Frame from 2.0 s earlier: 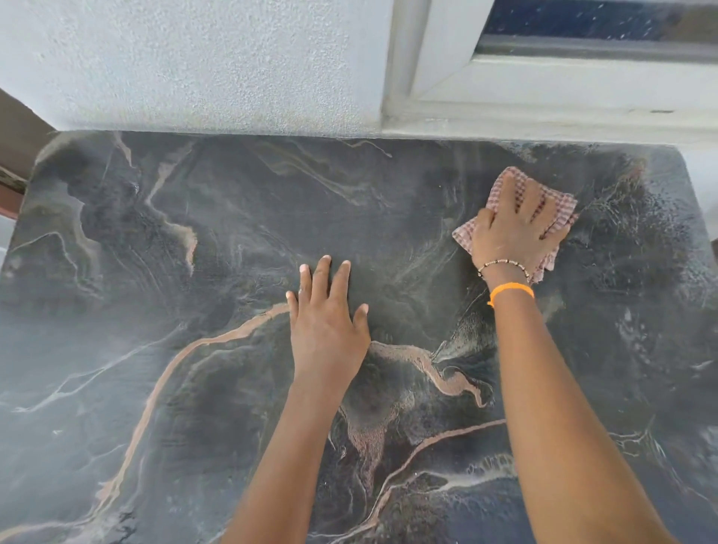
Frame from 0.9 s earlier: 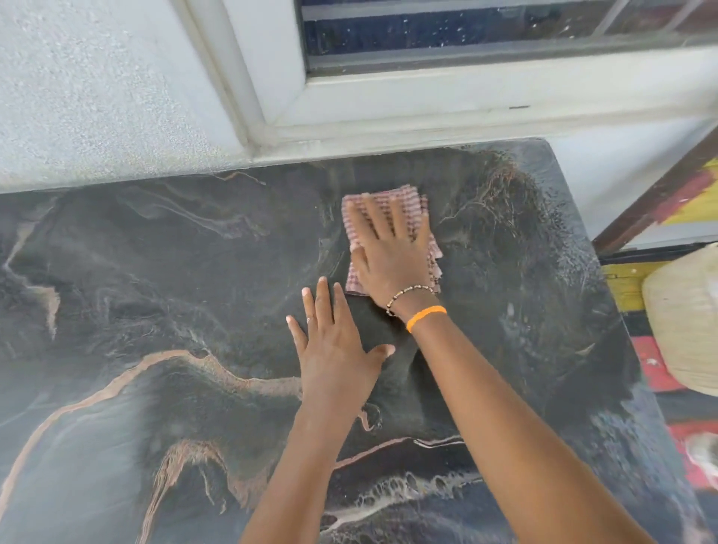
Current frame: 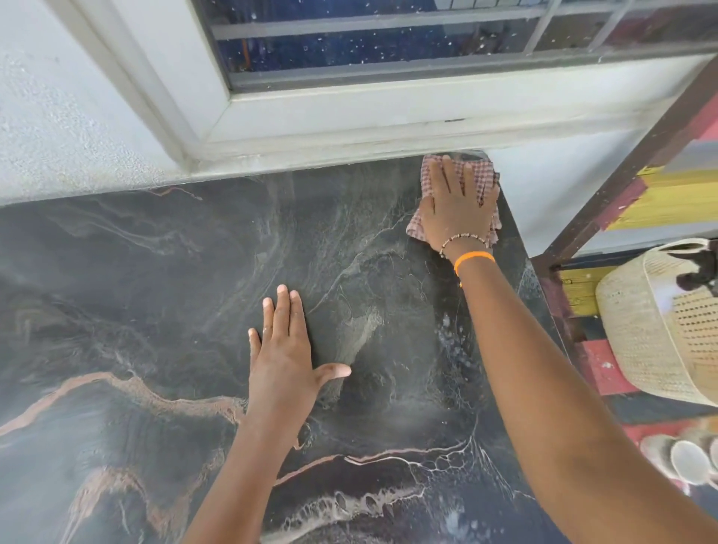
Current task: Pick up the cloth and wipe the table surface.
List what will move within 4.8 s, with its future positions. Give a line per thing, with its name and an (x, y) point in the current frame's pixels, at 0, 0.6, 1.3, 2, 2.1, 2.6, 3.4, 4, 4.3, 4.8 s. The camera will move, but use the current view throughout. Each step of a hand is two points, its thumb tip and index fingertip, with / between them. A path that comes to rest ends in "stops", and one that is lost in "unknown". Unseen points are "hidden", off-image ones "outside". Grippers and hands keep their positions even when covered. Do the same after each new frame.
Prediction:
red checkered cloth: (457, 202) (348, 231) (499, 274) (302, 371) (373, 362) (502, 422) (261, 434) (183, 490) (46, 403) outside
left hand: (350, 358)/(287, 285) (319, 357)/(246, 296) (330, 466)/(258, 369) (285, 517)/(203, 411) (306, 524)/(233, 410) (311, 514)/(239, 413) outside/(45, 513) outside outside outside
right hand: (431, 196)/(435, 161) (316, 235)/(316, 195) (473, 273)/(476, 234) (278, 393)/(255, 349) (345, 377)/(330, 330) (468, 404)/(495, 365) (240, 460)/(212, 412) (143, 508)/(152, 444) outside outside/(41, 527)

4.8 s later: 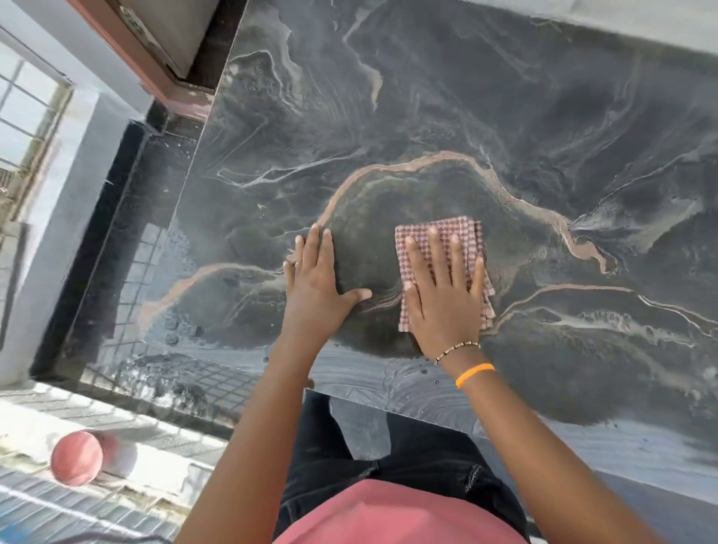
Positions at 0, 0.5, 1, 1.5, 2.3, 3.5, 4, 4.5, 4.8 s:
red checkered cloth: (442, 274) (281, 166) (322, 248) (216, 230) (354, 340) (553, 399) (384, 349) (580, 436) (642, 466)
left hand: (366, 285)/(322, 225) (185, 256)/(153, 219) (138, 268)/(166, 254) (111, 302)/(164, 299) (138, 342)/(181, 340) (301, 400)/(308, 387) (303, 395)/(309, 393) (416, 425)/(421, 416) (405, 427)/(421, 425)
right hand: (413, 285)/(415, 243) (248, 175)/(256, 137) (297, 263)/(302, 220) (184, 248)/(192, 204) (325, 353)/(334, 305) (522, 402)/(538, 356) (343, 370)/(354, 322) (552, 447)/(546, 391) (599, 450)/(637, 421)

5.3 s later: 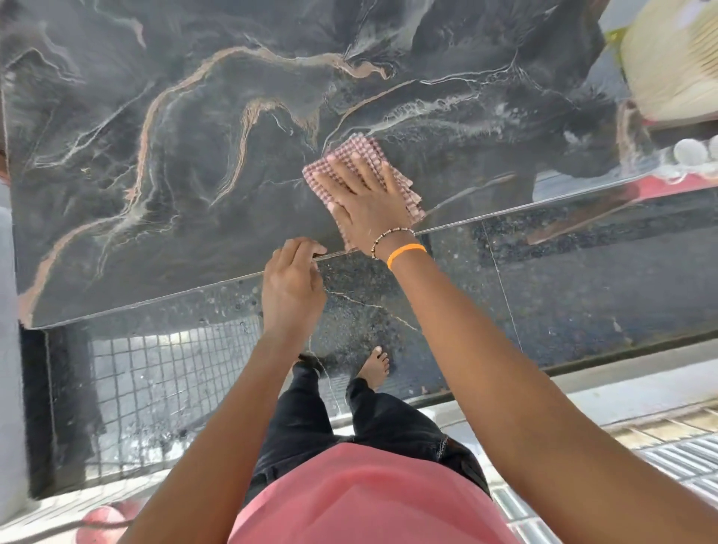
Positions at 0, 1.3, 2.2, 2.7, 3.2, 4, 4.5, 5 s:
red checkered cloth: (362, 190) (575, 117) (546, 48) (633, 143) (623, 148) (287, 237) (422, 206) (589, 167)
left hand: (303, 271)/(318, 251) (469, 221)/(461, 134) (514, 212)/(481, 114) (505, 212)/(468, 129) (513, 209)/(472, 150) (353, 334)/(293, 302) (397, 306)/(368, 252) (505, 268)/(494, 207)
right hand: (337, 203)/(322, 172) (545, 117)/(545, 82) (514, 59)/(507, 24) (600, 149)/(601, 111) (585, 155)/(579, 120) (265, 262)/(239, 227) (403, 222)/(377, 187) (563, 172)/(554, 132)

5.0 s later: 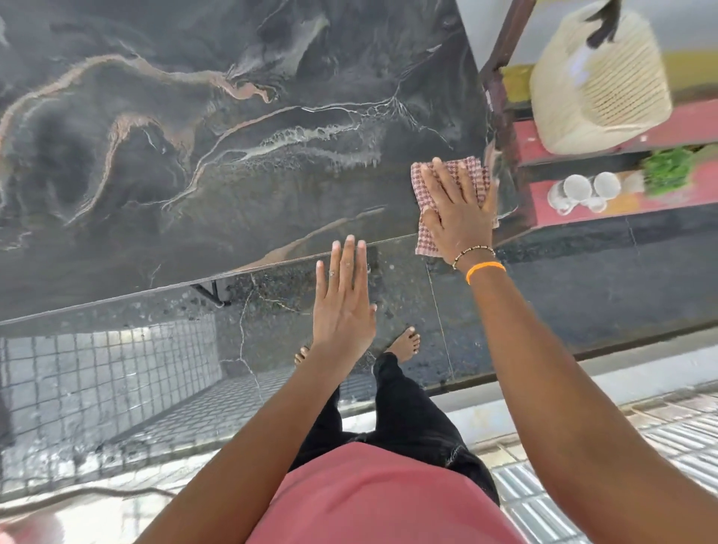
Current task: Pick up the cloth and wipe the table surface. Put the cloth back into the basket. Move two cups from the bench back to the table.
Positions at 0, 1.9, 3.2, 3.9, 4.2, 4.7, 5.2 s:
red checkered cloth: (453, 205) (606, 113) (583, 117) stops
white cup: (571, 192) (571, 192) (571, 192) (571, 192) (571, 192) (590, 180) (606, 125)
white cup: (604, 188) (604, 188) (604, 188) (604, 188) (604, 188) (616, 180) (645, 104)
left hand: (372, 299)/(355, 241) (623, 86)/(631, 86) (584, 101)/(571, 113) (591, 166)/(598, 165) (568, 209)/(560, 210) (579, 188)/(592, 193) (583, 149)/(613, 151)
right hand: (433, 208)/(426, 168) (626, 107)/(610, 105) (606, 118)/(590, 114) (640, 177)/(624, 180) (607, 209)/(597, 210) (613, 193)/(620, 197) (632, 129)/(650, 146)

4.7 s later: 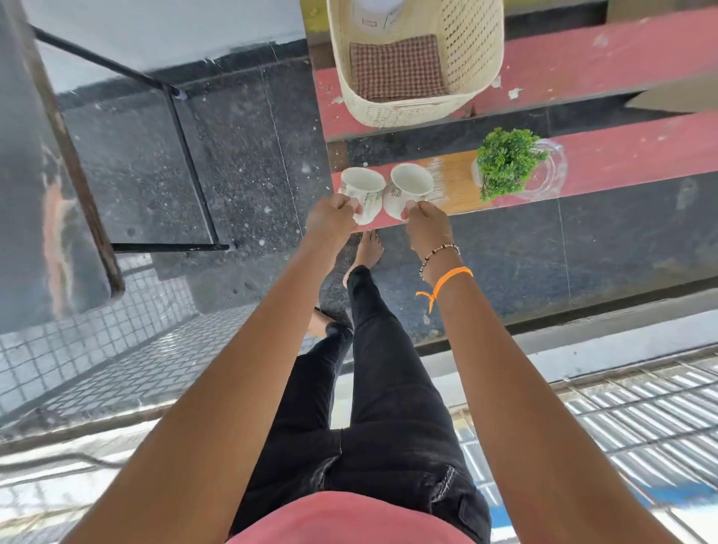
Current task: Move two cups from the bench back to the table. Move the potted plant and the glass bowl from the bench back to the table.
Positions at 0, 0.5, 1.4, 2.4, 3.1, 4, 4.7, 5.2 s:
white cup: (362, 192) (11, 234) outside hidden outside hidden hidden hidden
white cup: (409, 188) (125, 169) outside outside outside hidden hidden hidden
left hand: (350, 204)/(362, 213) (59, 255)/(73, 277) outside outside outside outside outside (248, 197)/(251, 208)
right hand: (408, 206)/(402, 219) (155, 209)/(150, 264) outside outside outside outside outside (339, 267)/(311, 257)

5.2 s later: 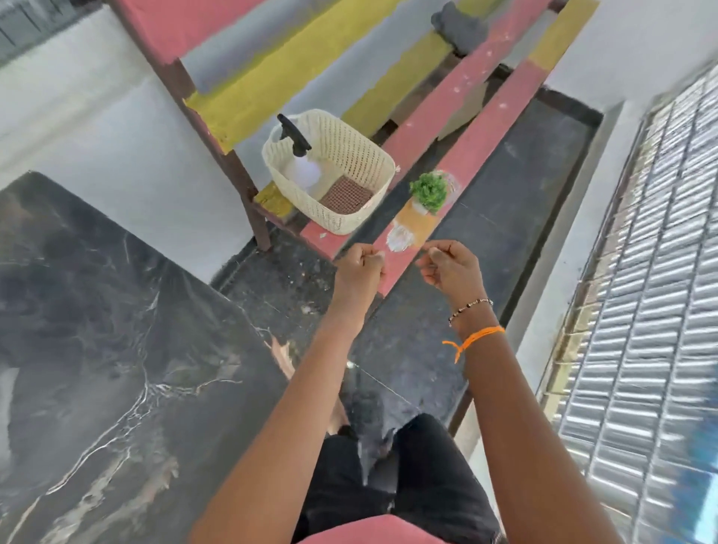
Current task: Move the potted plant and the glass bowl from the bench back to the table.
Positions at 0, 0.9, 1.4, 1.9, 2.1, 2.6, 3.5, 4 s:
small green potted plant: (427, 193) (427, 193) (427, 183) (416, 161) (377, 162) (186, 237) outside outside
clear glass bowl: (448, 186) (448, 186) (442, 191) (439, 172) (409, 163) (249, 212) (24, 213) (12, 205)
left hand: (377, 256)/(385, 256) (441, 216)/(409, 200) (434, 199)/(414, 191) (423, 185)/(409, 165) (392, 185)/(365, 173) (224, 267)/(187, 247) outside outside
right hand: (434, 252)/(425, 250) (465, 192)/(460, 188) (455, 191)/(457, 191) (453, 177)/(462, 173) (425, 165)/(435, 162) (270, 204)/(282, 199) (50, 206)/(54, 210) (39, 198)/(42, 211)

